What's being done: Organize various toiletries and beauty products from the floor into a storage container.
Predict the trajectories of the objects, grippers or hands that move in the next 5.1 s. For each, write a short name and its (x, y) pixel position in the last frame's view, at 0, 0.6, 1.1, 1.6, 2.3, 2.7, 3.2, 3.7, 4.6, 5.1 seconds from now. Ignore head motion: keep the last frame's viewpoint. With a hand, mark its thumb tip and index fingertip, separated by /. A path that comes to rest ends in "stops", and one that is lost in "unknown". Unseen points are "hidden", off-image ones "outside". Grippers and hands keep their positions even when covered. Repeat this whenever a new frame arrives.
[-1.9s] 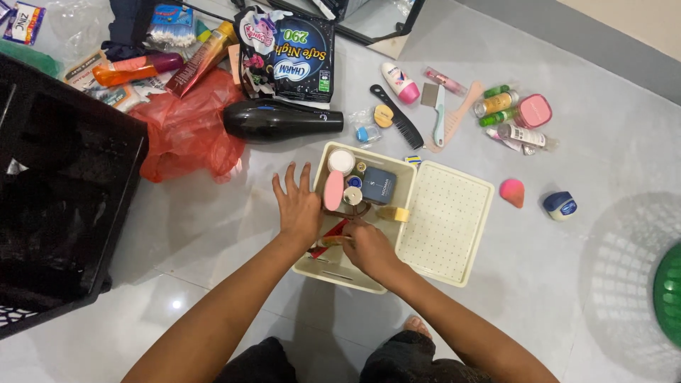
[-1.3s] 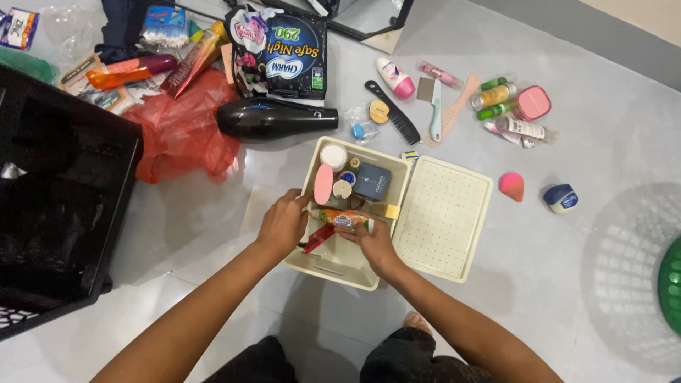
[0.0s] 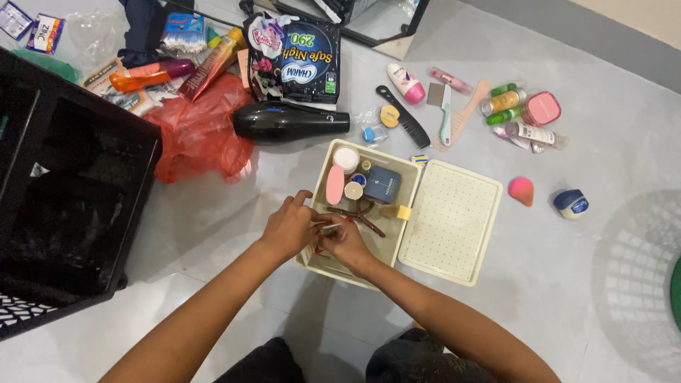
orange sachet: (326, 227) (333, 226) (333, 221) (331, 228) (340, 218) (334, 221) (333, 220) hidden hidden hidden
blue-lidded Vaseline jar: (570, 203) (570, 203) (570, 203) (570, 203) (570, 203) (570, 203) (570, 203) (570, 203) (564, 204) (575, 125)
yellow bottle with silver cap: (501, 102) (501, 102) (501, 102) (501, 102) (501, 102) (501, 102) (501, 102) (501, 102) (501, 102) (525, 110)
bottle with bright green cap: (503, 115) (503, 115) (503, 115) (503, 115) (503, 115) (503, 115) (503, 115) (503, 115) (503, 115) (529, 123)
left hand: (319, 234)/(320, 219) (298, 247)/(303, 233) (308, 230)/(307, 218) (304, 232)/(308, 219) (319, 218)/(317, 212) (326, 216)/(319, 199) (312, 223)/(315, 204) (340, 214)/(344, 195) (522, 194)/(521, 177) (520, 134)/(524, 100)
right hand: (319, 240)/(314, 220) (337, 234)/(331, 218) (339, 231)/(330, 213) (343, 229)/(330, 212) (345, 226)/(341, 215) (337, 227)/(333, 209) (339, 226)/(334, 207) (392, 233)/(390, 221) (538, 214)/(560, 189) (549, 136)/(554, 132)

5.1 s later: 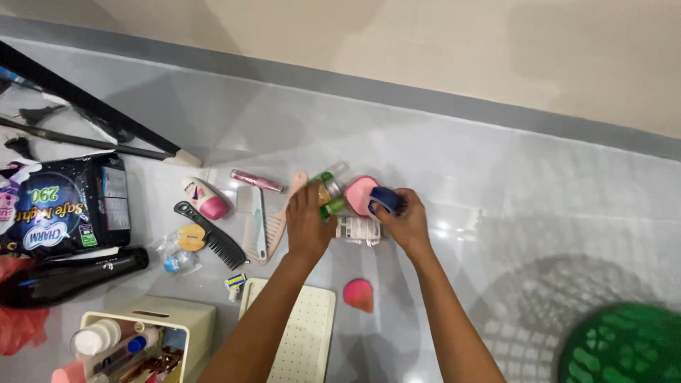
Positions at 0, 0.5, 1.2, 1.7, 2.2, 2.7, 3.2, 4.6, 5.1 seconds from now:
blue-lidded Vaseline jar: (384, 201) (334, 204) (133, 290) outside outside hidden hidden hidden hidden
pink square compact: (361, 195) (321, 213) (82, 326) outside outside outside (126, 365) (100, 375) (100, 375)
yellow bottle with silver cap: (326, 191) (298, 222) (37, 335) outside outside outside outside outside outside
bottle with bright green cap: (333, 206) (315, 247) (87, 345) outside outside outside outside outside outside
left hand: (330, 217)/(318, 182) (319, 237)/(294, 216) (88, 334)/(80, 316) outside outside outside outside outside outside
right hand: (376, 206)/(389, 195) (328, 209)/(339, 198) (135, 290)/(143, 261) outside/(10, 375) outside/(15, 361) outside/(109, 338) (154, 354)/(134, 326) outside outside/(137, 380)

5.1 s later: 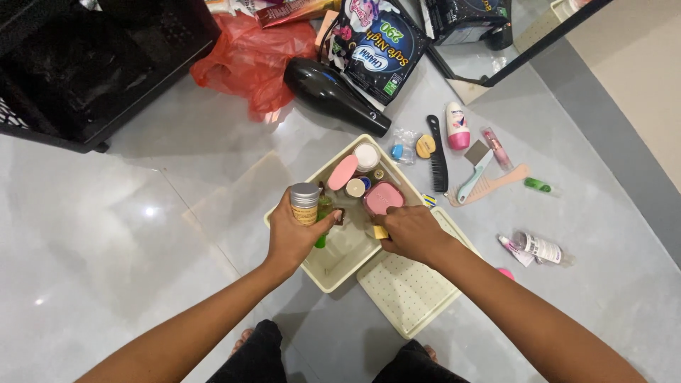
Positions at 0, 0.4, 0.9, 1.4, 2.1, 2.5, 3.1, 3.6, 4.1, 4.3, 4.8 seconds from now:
brown hair claw clip: (337, 217) (337, 217) (337, 217) (337, 217) (321, 222) (322, 239) (313, 245) (323, 225) stops
yellow bottle with silver cap: (304, 203) (302, 202) (291, 186) (294, 187) (278, 202) (269, 196) (274, 198) (303, 213) (333, 210) (342, 213) (357, 212)
bottle with bright green cap: (322, 220) (321, 219) (312, 203) (314, 205) (300, 217) (292, 212) (299, 221) (338, 229) (350, 227) (354, 226) (365, 225)
left hand: (339, 214)/(317, 194) (338, 212)/(317, 194) (325, 194)/(301, 181) (328, 196)/(306, 182) (313, 204)/(289, 195) (305, 199)/(283, 191) (307, 200)/(287, 193) (315, 212)/(302, 209) (342, 221)/(333, 198) (349, 223)/(339, 202) (349, 232)/(337, 208)
right hand: (388, 241)/(377, 223) (391, 240)/(378, 219) (394, 213)/(390, 185) (394, 201)/(401, 174) (345, 239)/(342, 230) (349, 243)/(339, 244) (326, 238)/(312, 220) (336, 240)/(335, 218) (365, 226)/(361, 220) (368, 226)/(364, 219) (369, 231)/(373, 224)

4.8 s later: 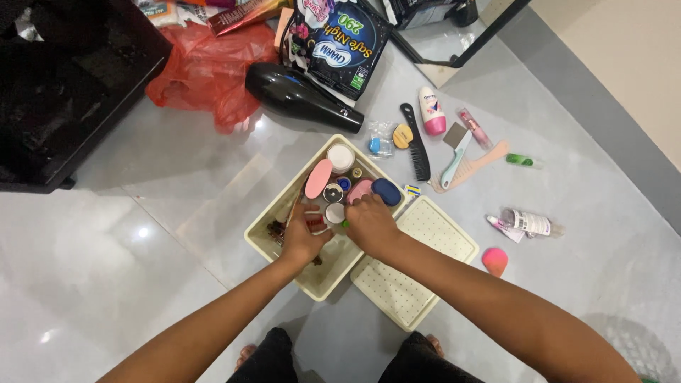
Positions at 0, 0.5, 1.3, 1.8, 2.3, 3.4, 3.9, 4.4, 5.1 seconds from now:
black comb: (416, 143) (416, 143) (416, 143) (409, 144) (419, 154) (295, 265) (324, 244) (307, 246) (304, 240)
light blue lice comb: (456, 152) (456, 152) (459, 149) (460, 148) (465, 169) (353, 248) (324, 233) (324, 230) (328, 228)
peach comb: (473, 165) (473, 165) (473, 165) (490, 157) (480, 172) (322, 222) (314, 212) stops
left hand: (332, 233)/(317, 210) (334, 230)/(332, 212) (396, 151)/(396, 139) (421, 165)/(411, 157) (414, 166)/(415, 161) (276, 241)/(289, 239) (304, 233)/(310, 230) (301, 234)/(306, 222) (300, 259)/(308, 251)
right hand: (351, 230)/(354, 222) (353, 229)/(355, 224) (434, 142)/(431, 138) (443, 170)/(461, 161) (486, 182)/(476, 163) (367, 261)/(354, 242) (349, 249)/(334, 227) (359, 258)/(339, 236) (343, 241)/(339, 229)

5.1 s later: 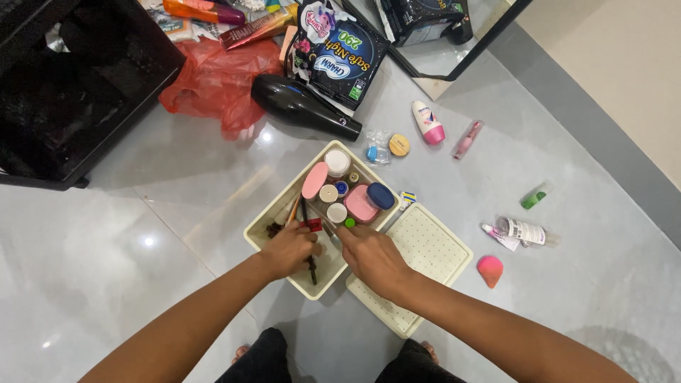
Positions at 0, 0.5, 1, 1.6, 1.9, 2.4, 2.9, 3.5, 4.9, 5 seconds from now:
small green vial with clear cap: (536, 197) (536, 197) (536, 197) (536, 197) (536, 197) (536, 197) (552, 200) hidden hidden hidden
black comb: (309, 247) (317, 242) (332, 235) (337, 249) stops
peach comb: (323, 220) (324, 217) (362, 250) stops
white and pink roll-on deodorant: (428, 123) (428, 123) (428, 123) (428, 123) (425, 124) (452, 141) (517, 172) (428, 200) (322, 234) (325, 231)
small round tan-lidded jar: (399, 145) (399, 145) (399, 145) (399, 145) (401, 150) (395, 146) (431, 163) (422, 161) (300, 208) (301, 209)
blue item in clear wrapper: (375, 151) (375, 151) (375, 151) (375, 151) (388, 158) (410, 170) (432, 182) (418, 186) hidden hidden
left hand: (304, 266)/(312, 257) (313, 256)/(314, 256) (342, 244)/(345, 229) (395, 163)/(395, 158) (392, 167)/(415, 140) (397, 162)/(405, 151) (441, 167)/(438, 160) (434, 166)/(429, 160) (295, 222)/(295, 203) (294, 220)/(296, 200)
right hand: (346, 248)/(342, 236) (350, 251)/(346, 239) (406, 204)/(400, 191) (433, 163)/(432, 147) (423, 151)/(427, 117) (452, 153)/(471, 132) (504, 176)/(517, 181) (430, 210)/(440, 195) (310, 263)/(315, 248) (307, 259)/(310, 244)

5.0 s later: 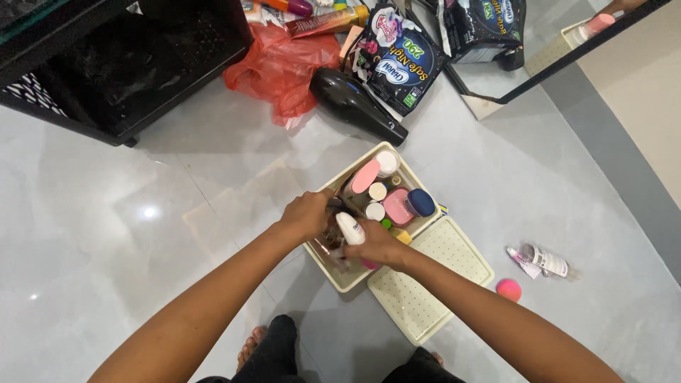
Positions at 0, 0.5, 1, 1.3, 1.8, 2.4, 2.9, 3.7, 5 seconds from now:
white and pink roll-on deodorant: (352, 231) (338, 244) (337, 255) (337, 255) (337, 255) (337, 255) (337, 255) hidden hidden
clear bottle with white label: (547, 261) (547, 261) (547, 261) (542, 261) (535, 263) (516, 260) (510, 222) (340, 229) (321, 250)
small pink and white tube: (522, 263) (522, 263) (522, 263) (522, 263) (522, 263) (513, 265) (494, 235) (344, 264) (342, 250)
pink makeup sponge: (509, 290) (509, 290) (509, 290) (509, 290) (509, 290) (512, 301) (470, 237) (320, 244) hidden
left hand: (327, 215)/(332, 195) (332, 219)/(329, 197) (391, 202)/(383, 197) (499, 226)/(492, 221) (494, 281)/(505, 266) (501, 296)/(507, 290) (481, 246)/(450, 244) (324, 242)/(328, 224) (437, 240)/(451, 220)
right hand: (337, 254)/(339, 241) (346, 248)/(348, 228) (445, 207)/(432, 198) (540, 219)/(527, 216) (533, 280)/(545, 251) (516, 277)/(523, 260) (500, 242)/(502, 243) (348, 253)/(346, 229) (529, 301)/(536, 285)

